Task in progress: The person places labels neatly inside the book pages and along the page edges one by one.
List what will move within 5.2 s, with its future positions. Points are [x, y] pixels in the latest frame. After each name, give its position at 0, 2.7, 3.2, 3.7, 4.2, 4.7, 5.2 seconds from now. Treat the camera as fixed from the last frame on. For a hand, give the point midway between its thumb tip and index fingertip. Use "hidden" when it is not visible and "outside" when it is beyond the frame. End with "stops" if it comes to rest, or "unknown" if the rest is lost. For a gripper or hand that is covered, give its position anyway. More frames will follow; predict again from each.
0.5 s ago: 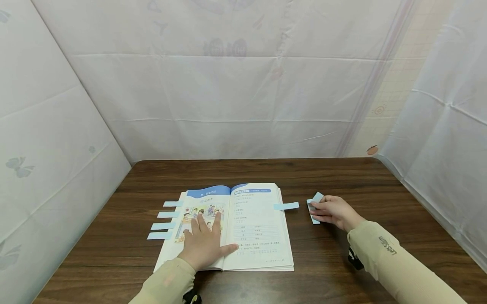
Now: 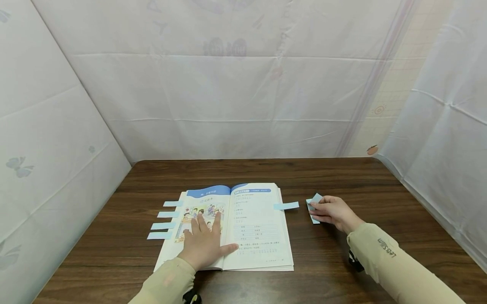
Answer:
light blue sticky label: [315, 199] [313, 198] [309, 200] [306, 204] [305, 207] [299, 211] [291, 205]
right hand: [307, 206] [305, 206] [306, 204] [304, 201] [296, 198] [289, 201] [282, 204]

